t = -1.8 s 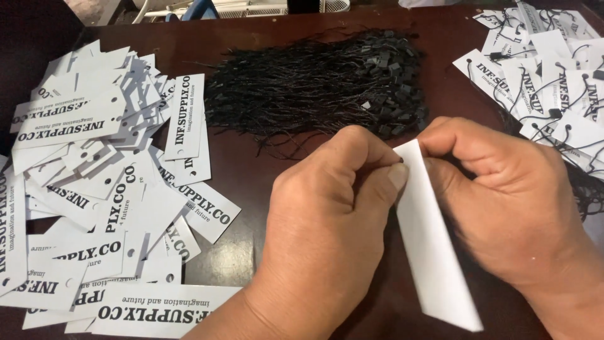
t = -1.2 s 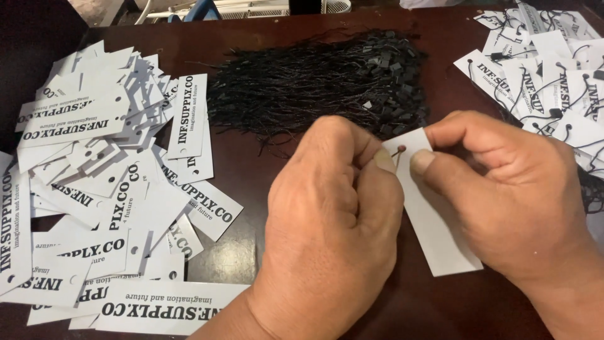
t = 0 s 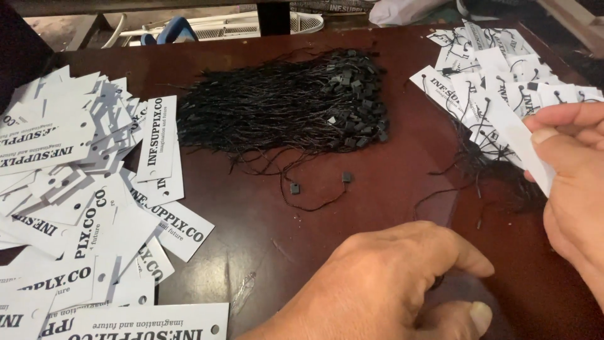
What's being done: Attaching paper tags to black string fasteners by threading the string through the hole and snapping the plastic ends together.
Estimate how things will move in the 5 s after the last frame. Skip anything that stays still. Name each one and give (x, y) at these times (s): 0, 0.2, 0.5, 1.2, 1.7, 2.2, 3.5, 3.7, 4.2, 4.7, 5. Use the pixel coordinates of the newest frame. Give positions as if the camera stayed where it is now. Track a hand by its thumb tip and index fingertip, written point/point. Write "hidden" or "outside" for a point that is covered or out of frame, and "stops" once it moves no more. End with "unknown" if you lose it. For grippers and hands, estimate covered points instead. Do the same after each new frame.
white paper tag: (519, 142) (522, 151) (530, 143) (570, 119) (552, 126) (556, 123) hidden hidden hidden hidden hidden
black string fastener: (481, 127) (488, 132) (506, 123) (542, 109) (524, 125) (531, 126) hidden hidden hidden hidden hidden
black string fastener: (326, 203) (326, 203) (326, 203) (326, 203) (326, 203) (326, 203) (321, 204) (326, 202) (352, 190) (356, 196) (362, 186)
left hand: (476, 311)/(483, 269) (484, 325)/(482, 280) (482, 331)/(479, 287) (471, 325)/(467, 280) (462, 321)/(460, 277) (458, 313)/(459, 274) (275, 166)/(296, 165) (279, 167)/(299, 167) (334, 198)/(343, 175) (346, 211)/(357, 181) (350, 202)/(351, 202)
right hand: (538, 133)/(542, 118) (540, 146)/(544, 132) (563, 147)/(547, 133) (596, 128)/(582, 95) (558, 137)/(558, 112) (552, 135)/(559, 112) (347, 193)/(342, 182) (354, 189)/(345, 171) (361, 178)/(368, 185) (364, 190)/(370, 179) (371, 183)/(372, 167)

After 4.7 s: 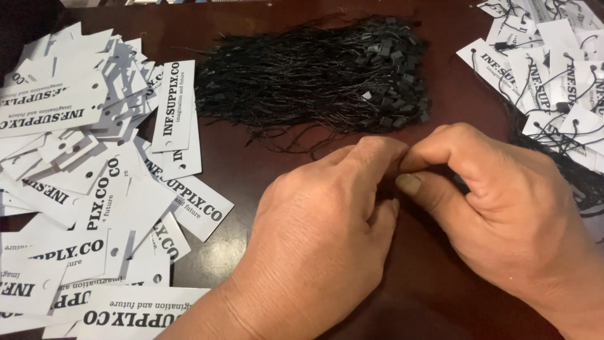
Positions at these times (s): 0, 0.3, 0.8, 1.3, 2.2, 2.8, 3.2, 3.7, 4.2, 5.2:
black string fastener: (394, 184) (400, 173) (391, 167) (405, 176) (392, 150) (389, 148) (404, 174) (399, 174) (392, 159) (378, 172)
left hand: (384, 201)/(398, 168) (387, 191)/(388, 190) (370, 169)/(365, 177) (395, 179)/(373, 190) (329, 142)/(340, 141) (407, 174)/(397, 129) (399, 181)/(407, 151) (388, 182)/(398, 160) (386, 176)/(400, 148) (56, 121)/(54, 73)
right hand: (403, 178)/(410, 166) (410, 170)/(413, 152) (429, 156)/(412, 133) (399, 176)/(391, 174) (455, 125)/(438, 134) (395, 197)/(403, 175) (397, 187)/(409, 187) (402, 180)/(405, 171) (394, 194)/(404, 197) (400, 179)/(407, 185)

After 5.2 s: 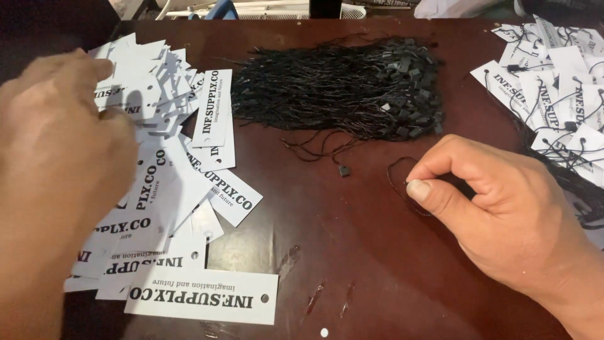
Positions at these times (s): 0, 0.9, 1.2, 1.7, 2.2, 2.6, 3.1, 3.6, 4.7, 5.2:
white paper tag: (201, 296) (201, 296) (201, 296) (220, 298) (216, 283) (234, 174) (352, 149) (419, 163) (429, 184) (485, 245)
black string fastener: (394, 177) (393, 177) (393, 177) (393, 177) (392, 177) (394, 176) (398, 171) (435, 153) (433, 164) hidden
white paper tag: hidden hidden (140, 103) (106, 123) stops
left hand: (118, 116)/(119, 76) (132, 112)/(139, 104) (148, 125)/(143, 127) (222, 295)/(213, 230) (210, 295)/(189, 265) (241, 166)/(230, 177) (336, 153)/(357, 130) (408, 182)/(432, 156) (418, 211)/(447, 155) (427, 170)/(424, 181)
right hand: (415, 183)/(421, 190) (415, 183)/(421, 189) (416, 183)/(422, 189) (415, 183)/(420, 187) (416, 182)/(421, 187) (417, 183)/(422, 188) (417, 182)/(421, 187) (444, 158)/(450, 164) (447, 157)/(445, 167) (448, 162)/(435, 176)

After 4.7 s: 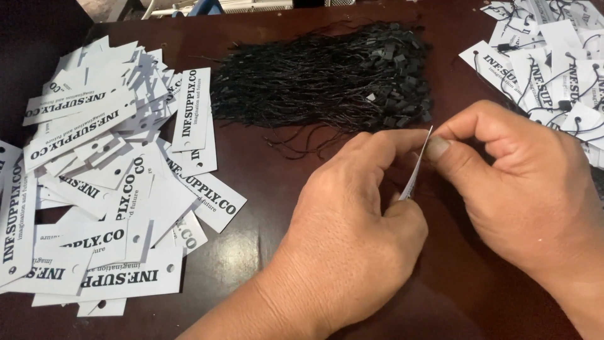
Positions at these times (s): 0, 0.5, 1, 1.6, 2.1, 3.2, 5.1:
white paper tag: (415, 175) (476, 234) (463, 218) (441, 188) (519, 101) outside hidden
black string fastener: (422, 153) hidden hidden (408, 140) (527, 68) outside hidden
left hand: (404, 203)/(432, 143) (413, 160)/(411, 171) (408, 162)/(402, 167) (377, 147)/(370, 164) (390, 163)/(381, 179) (464, 252)/(475, 234) (471, 216)/(464, 215)
right hand: (436, 144)/(435, 155) (436, 150)/(423, 165) (437, 170)/(420, 167) (439, 148)/(433, 135) (527, 104)/(548, 74) outside unknown

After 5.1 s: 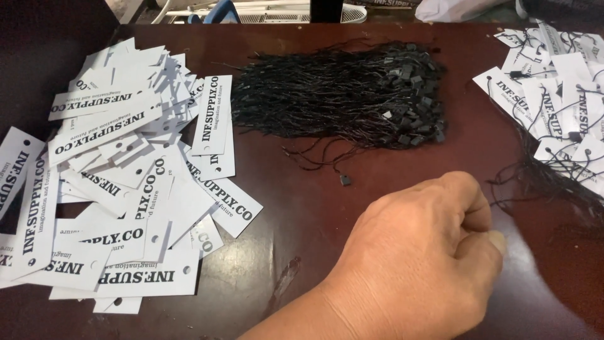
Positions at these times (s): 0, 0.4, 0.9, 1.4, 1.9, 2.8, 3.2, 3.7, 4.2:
left hand: (482, 241)/(474, 240) (488, 241)/(474, 243) (484, 246)/(481, 247) (389, 191)/(383, 208) (345, 181)/(338, 197) (346, 190)/(338, 203) (323, 171)/(322, 184) (288, 153)/(281, 143) (353, 194)/(335, 202)

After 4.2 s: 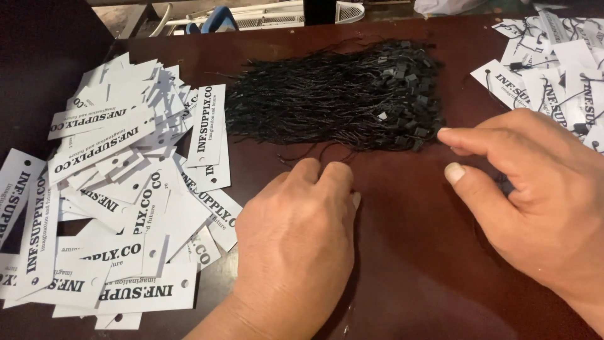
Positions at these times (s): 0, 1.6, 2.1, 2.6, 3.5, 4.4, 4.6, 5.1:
black string fastener: hidden (391, 176) (402, 177) (431, 166) (347, 199) (357, 224) (368, 218) (366, 222)
right hand: (457, 159)/(446, 133) (416, 187)/(417, 185) (438, 192)/(441, 181) (467, 149)/(465, 143) (365, 216)/(348, 178) (355, 231)/(362, 246) (373, 217)/(380, 233) (375, 220)/(381, 231)

